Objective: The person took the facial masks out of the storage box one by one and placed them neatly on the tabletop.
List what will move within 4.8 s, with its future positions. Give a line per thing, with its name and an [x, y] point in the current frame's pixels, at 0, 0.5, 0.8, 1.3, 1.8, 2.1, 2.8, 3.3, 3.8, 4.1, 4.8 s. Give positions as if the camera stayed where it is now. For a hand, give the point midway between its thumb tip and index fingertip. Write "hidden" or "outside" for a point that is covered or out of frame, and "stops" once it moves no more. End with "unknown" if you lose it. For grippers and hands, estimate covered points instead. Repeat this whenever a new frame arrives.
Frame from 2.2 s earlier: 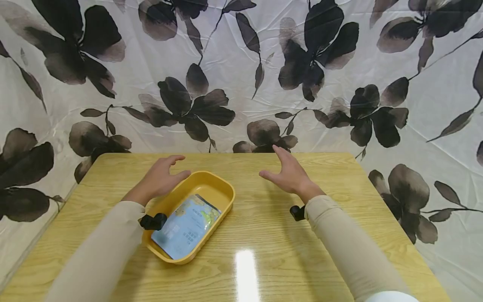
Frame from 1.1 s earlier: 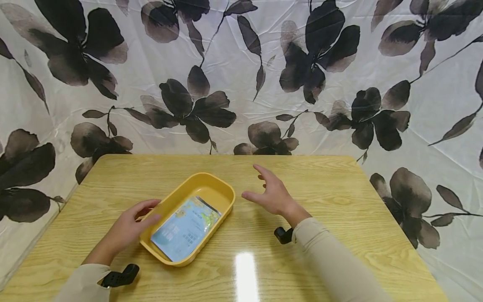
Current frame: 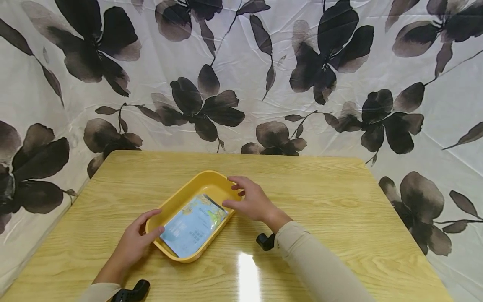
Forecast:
light blue mask packet with yellow flowers: [193, 226] [193, 226] [193, 226] [193, 226] [192, 226] [192, 226] [191, 226] [190, 226] [189, 227] [188, 227] [200, 214]
right hand: [218, 189] [207, 195] [202, 200] [200, 205] [201, 207] [201, 209] [201, 207] [196, 208] [188, 216] [185, 222] [201, 207]

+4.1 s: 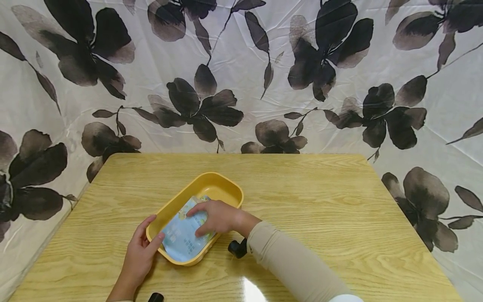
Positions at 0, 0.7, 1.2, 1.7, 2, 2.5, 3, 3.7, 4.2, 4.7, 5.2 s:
light blue mask packet with yellow flowers: [188, 229] [199, 216] [216, 200] [237, 190] [253, 184] [271, 180] [275, 181] [269, 179] [264, 176] [263, 173] [262, 173]
right hand: [185, 225] [201, 209] [222, 193] [243, 185] [257, 181] [275, 179] [279, 179] [272, 177] [267, 172] [268, 172] unknown

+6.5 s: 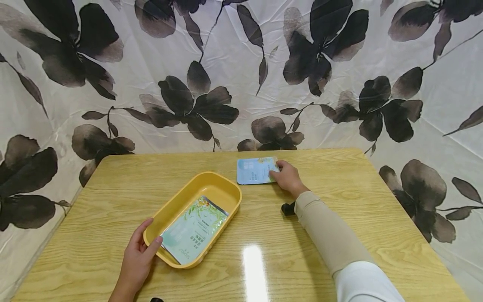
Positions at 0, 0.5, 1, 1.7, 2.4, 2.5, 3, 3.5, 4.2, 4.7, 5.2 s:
mint green mask packet with leaf print: [193, 231] [193, 231] [193, 231] [193, 231] [193, 231] [193, 231] [192, 229] [189, 230] [187, 228] [196, 205] [213, 185]
right hand: [266, 166] [260, 161] [227, 175] [201, 200] [201, 206] [200, 207] [196, 201] [186, 213] [183, 221] [198, 196] [216, 177]

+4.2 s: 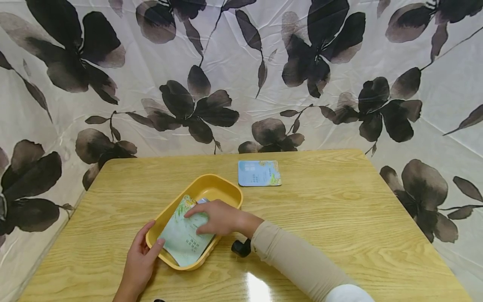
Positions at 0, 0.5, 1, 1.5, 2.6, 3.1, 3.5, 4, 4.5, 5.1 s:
mint green mask packet with leaf print: [188, 230] [197, 206] [213, 187] [235, 173] [293, 163] [302, 167] stops
right hand: [185, 223] [199, 197] [216, 179] [238, 168] [296, 157] [305, 161] [303, 163] [302, 161] stops

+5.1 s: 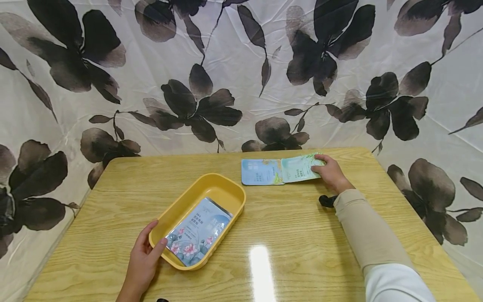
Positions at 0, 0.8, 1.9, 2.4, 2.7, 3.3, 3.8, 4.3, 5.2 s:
right hand: [305, 160] [304, 162] [305, 166] [307, 164] [307, 160] [272, 163] [240, 178] [207, 196] [202, 211]

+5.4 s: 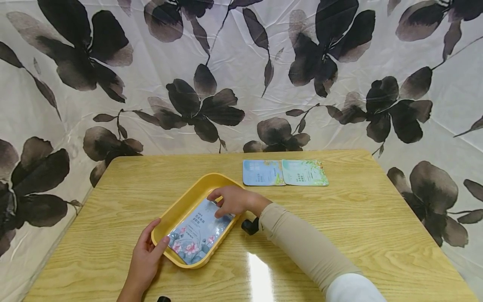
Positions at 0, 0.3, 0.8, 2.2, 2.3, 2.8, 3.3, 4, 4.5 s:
yellow plastic storage box: [199, 220] [199, 220] [199, 221] [200, 221] [199, 221] [199, 221] [195, 222] [187, 225] [187, 226]
gray-blue mask packet with pink lotus print: [200, 232] [200, 232] [198, 233] [194, 226] [198, 220] [223, 201] [254, 195] [269, 197] [267, 197]
left hand: [160, 225] [160, 225] [160, 226] [160, 225] [160, 225] [159, 225] [157, 227] [148, 232] [147, 231]
right hand: [205, 207] [204, 206] [202, 211] [194, 219] [197, 215] [223, 195] [255, 188] [267, 191] [263, 192]

